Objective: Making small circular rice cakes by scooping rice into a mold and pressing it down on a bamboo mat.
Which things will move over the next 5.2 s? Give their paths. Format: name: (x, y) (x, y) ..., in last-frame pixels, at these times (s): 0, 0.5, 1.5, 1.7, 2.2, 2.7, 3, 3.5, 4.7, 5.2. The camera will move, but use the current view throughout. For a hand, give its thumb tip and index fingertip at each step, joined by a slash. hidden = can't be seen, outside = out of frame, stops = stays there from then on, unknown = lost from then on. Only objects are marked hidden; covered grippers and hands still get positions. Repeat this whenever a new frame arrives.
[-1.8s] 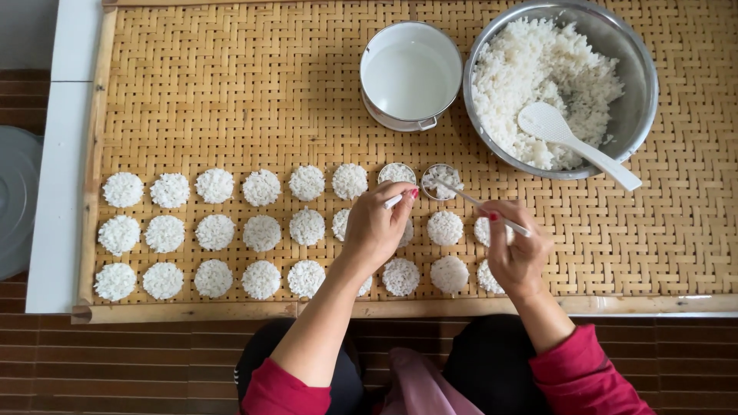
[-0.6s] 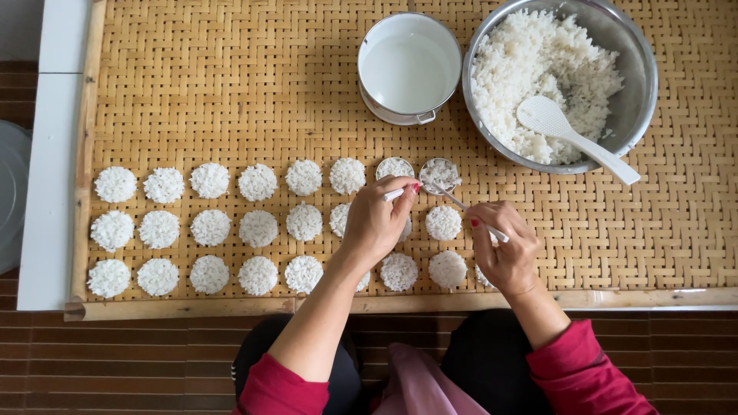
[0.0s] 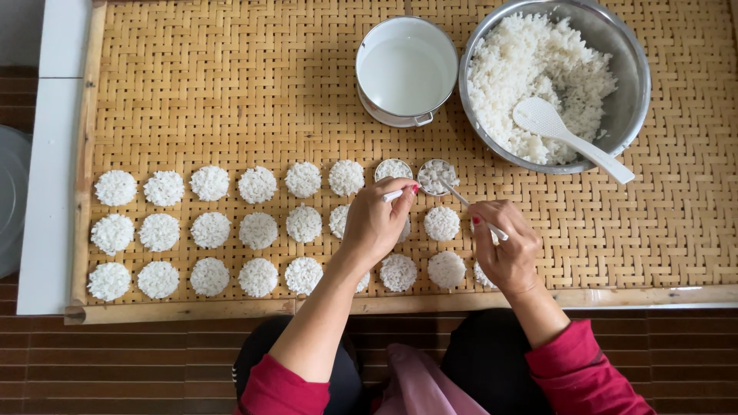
thin white stick: (398, 194) (397, 194) (396, 194) (396, 193) (397, 193) (397, 194) (396, 194) (412, 198) (408, 197) (394, 190)
thin white stick: (472, 209) (471, 203) (486, 206) (480, 203) (485, 216) (486, 220) (482, 220) (502, 215) (477, 214) (465, 214)
left hand: (410, 190)/(418, 188) (408, 189)/(417, 188) (410, 190)/(418, 190) (409, 190)/(418, 189) (409, 189)/(418, 190) (410, 189)/(418, 189) (408, 189)/(416, 189) (428, 195)/(436, 189) (420, 191)/(428, 186) (405, 186)/(414, 182)
right hand: (482, 214)/(470, 210) (478, 212)/(467, 206) (489, 212)/(480, 205) (488, 213)/(476, 208) (493, 225)/(483, 220) (493, 230)/(485, 225) (489, 229)/(480, 224) (514, 219)/(501, 216) (484, 220)/(475, 217) (473, 225)/(464, 219)

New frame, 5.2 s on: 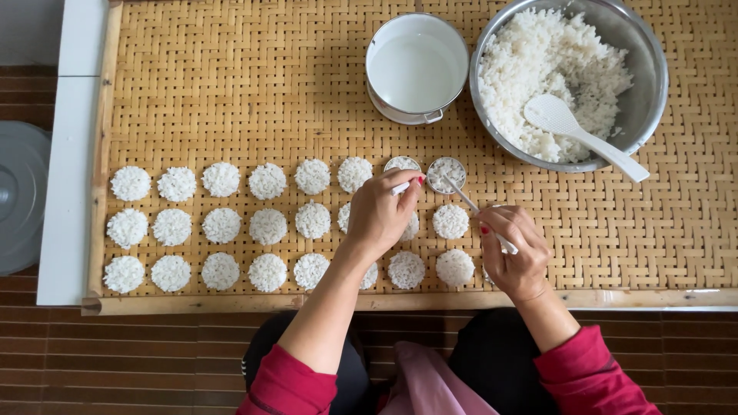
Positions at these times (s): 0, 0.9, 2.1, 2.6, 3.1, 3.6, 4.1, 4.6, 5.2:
white plastic rice paddle: (574, 130) (574, 130) (574, 130) (574, 130) (574, 130) (608, 104) (584, 115) (572, 120) (530, 169)
thin white stick: (405, 186) (408, 189) (408, 188) (410, 188) (421, 221) (401, 202) (400, 198) (398, 193) (396, 187)
thin white stick: (476, 210) (469, 208) (469, 204) (481, 209) (459, 213) (415, 184) (414, 179) (412, 171) (406, 174)
left hand: (415, 181)/(425, 178) (417, 185)/(425, 183) (417, 185)/(426, 183) (418, 185)/(427, 184) (443, 203)/(458, 188) (419, 191)/(430, 180) (415, 187)/(428, 179) (410, 182)/(421, 173) (413, 176)/(419, 160)
right hand: (484, 221)/(475, 215) (475, 217)/(464, 211) (475, 216)/(464, 207) (488, 221)/(480, 213) (479, 212)/(479, 195) (629, 107)/(618, 111) (607, 130)/(596, 114) (600, 145)/(593, 125) (569, 188)/(559, 169)

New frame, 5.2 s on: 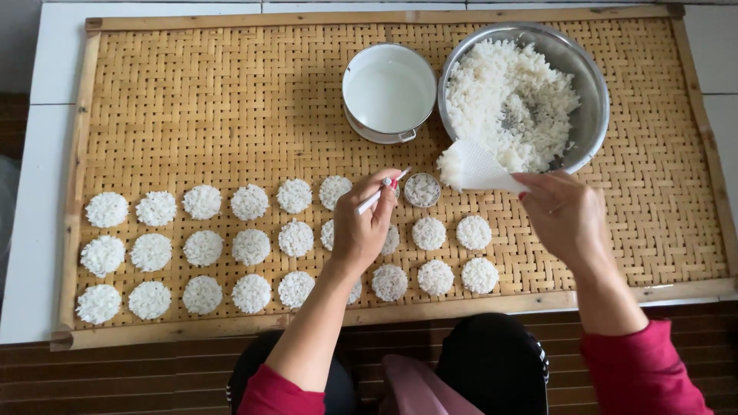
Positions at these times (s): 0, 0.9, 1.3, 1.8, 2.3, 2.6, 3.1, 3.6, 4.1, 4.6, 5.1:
white plastic rice paddle: (496, 175) (473, 181) (471, 177) (531, 139) (526, 144) stops
thin white stick: (378, 195) (397, 197) (402, 199) (392, 189) (406, 216) (393, 190) (395, 200) (393, 202) stops
thin white stick: (386, 182) (407, 185) (413, 190) (392, 174) (448, 187) (483, 196) (452, 205) (450, 206) (452, 204) (461, 215) (465, 214)
left hand: (393, 184)/(398, 169) (407, 189)/(416, 179) (414, 191)/(423, 182) (407, 183)/(412, 171) (427, 204)/(436, 179) (403, 183)/(403, 161) (407, 191)/(409, 176) (407, 191)/(411, 180) (406, 192)/(410, 181) (407, 194)/(412, 186) (410, 197)/(417, 191)
right hand: (531, 191)/(521, 174) (494, 198)/(485, 183) (496, 198)/(486, 182) (551, 165)/(551, 143) (426, 214)/(422, 189) (501, 209)/(488, 201) (463, 218)/(456, 212) (459, 220)/(454, 215) (461, 219)/(453, 212) (470, 232)/(465, 225) (473, 229)/(467, 222)

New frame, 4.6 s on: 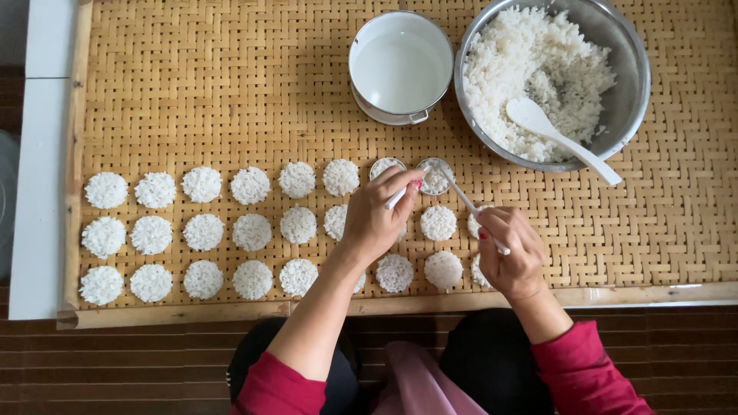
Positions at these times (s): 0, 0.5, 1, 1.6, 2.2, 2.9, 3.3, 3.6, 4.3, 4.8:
thin white stick: (473, 209) (477, 208) (472, 218) (490, 217) (479, 214) (470, 213) (459, 212) (461, 210) (456, 205) (465, 215)
left hand: (414, 183)/(421, 173) (417, 186)/(426, 179) (419, 187)/(426, 182) (420, 189)/(428, 186) (416, 188)/(424, 184) (404, 180)/(412, 175) (405, 181)/(413, 178) (405, 183)/(414, 179) (406, 184)/(415, 181) (407, 187)/(414, 185)
right hand: (481, 227)/(476, 219) (484, 224)/(479, 216) (482, 229)/(475, 224) (499, 230)/(491, 224) (489, 229)/(482, 221) (476, 227)/(469, 218) (464, 226)/(458, 219) (467, 225)/(460, 216) (463, 219)/(456, 212) (473, 232)/(468, 223)

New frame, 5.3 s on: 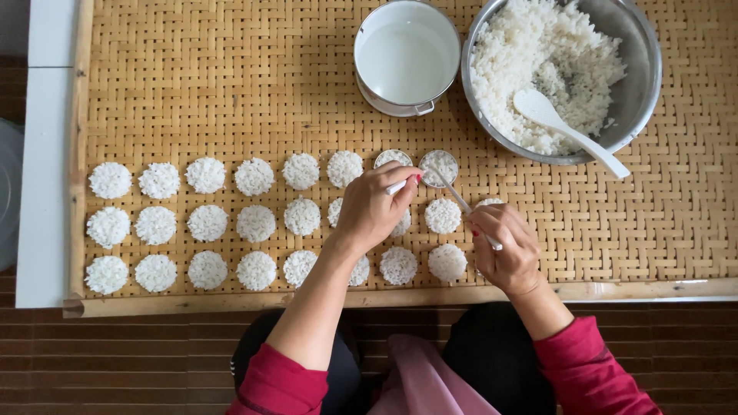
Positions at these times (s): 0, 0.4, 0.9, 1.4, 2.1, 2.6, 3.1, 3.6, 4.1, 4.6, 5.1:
thin white stick: (468, 209) (473, 215) (466, 213) (470, 210) (483, 205) (485, 214) (484, 219) (484, 216) (480, 208) (486, 205) (468, 198)
right hand: (477, 224)/(468, 217) (479, 230)/(473, 224) (473, 229)/(465, 222) (478, 224)/(469, 218) (491, 219)/(484, 212) (495, 228)/(487, 223) (492, 232)/(485, 226) (493, 229)/(487, 223) (488, 221)/(481, 214) (492, 221)/(485, 213) (476, 215)/(469, 208)

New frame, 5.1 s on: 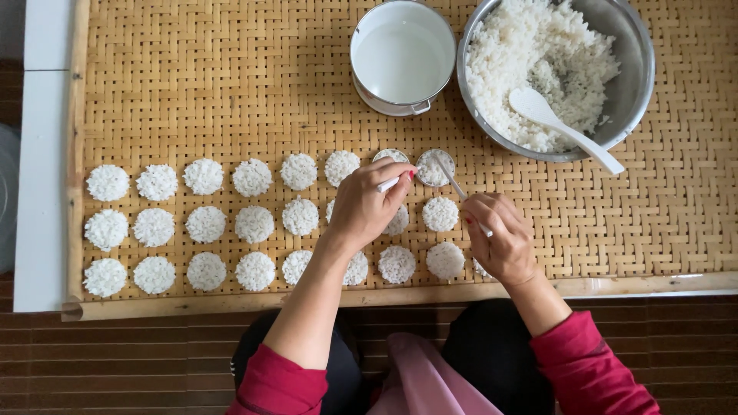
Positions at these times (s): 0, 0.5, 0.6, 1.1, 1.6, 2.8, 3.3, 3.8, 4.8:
thin white stick: (462, 195) (472, 199) (465, 196) (467, 191) (460, 193) (459, 213) (466, 209) (477, 202) (482, 198)
right hand: (471, 212)/(463, 205) (478, 213)/(472, 206) (475, 211)/(469, 204) (471, 204)/(465, 196) (466, 206)/(459, 200) (466, 227)/(460, 220) (474, 224)/(464, 216) (483, 218)/(476, 208) (488, 212)/(481, 203)

